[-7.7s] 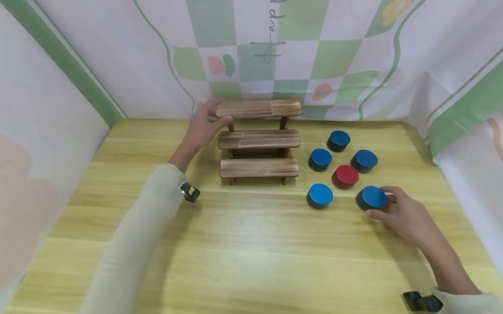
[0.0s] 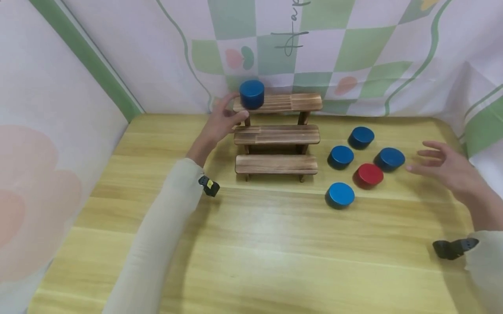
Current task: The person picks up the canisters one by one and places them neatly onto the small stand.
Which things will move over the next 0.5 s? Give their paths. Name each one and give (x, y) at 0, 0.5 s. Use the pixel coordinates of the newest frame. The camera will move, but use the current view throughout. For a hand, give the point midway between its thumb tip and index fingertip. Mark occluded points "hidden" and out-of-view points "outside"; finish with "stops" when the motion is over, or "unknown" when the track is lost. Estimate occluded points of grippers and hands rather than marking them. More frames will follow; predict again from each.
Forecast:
right hand: (425, 153) (410, 158)

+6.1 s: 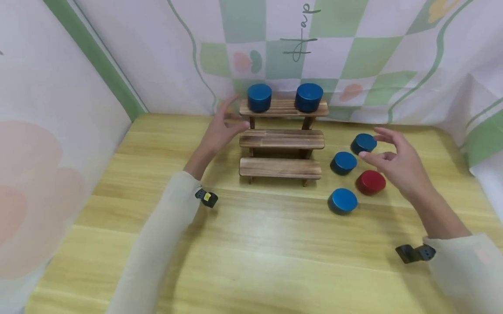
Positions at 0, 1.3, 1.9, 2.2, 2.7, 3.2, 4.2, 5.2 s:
red round canister: (371, 182) (371, 182) (371, 182) (371, 181) (371, 182) (373, 181) (361, 156) (325, 140)
left hand: (254, 109) (257, 132) (257, 135) stops
right hand: (378, 138) (403, 179) (391, 182) (385, 181) (381, 180) (383, 178) (373, 152) (335, 135)

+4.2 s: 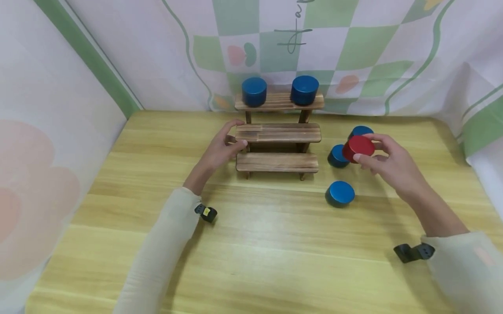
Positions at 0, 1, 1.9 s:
red round canister: (358, 149) (322, 134) (280, 128)
right hand: (370, 145) (332, 129) (289, 125)

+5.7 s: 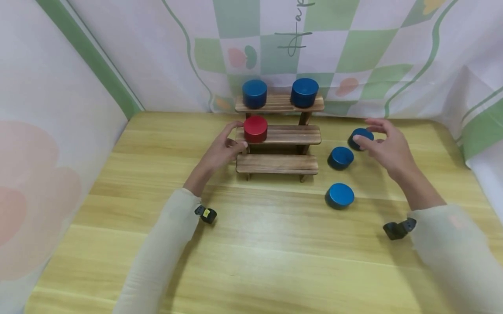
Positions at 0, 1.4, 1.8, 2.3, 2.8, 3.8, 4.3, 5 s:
blue round canister: (362, 139) (362, 139) (362, 139) (360, 138) (358, 132) (331, 124) (311, 125) (303, 128)
right hand: (370, 127) (386, 139) (377, 136) (368, 135) (368, 128) (344, 121) (326, 122) (316, 126)

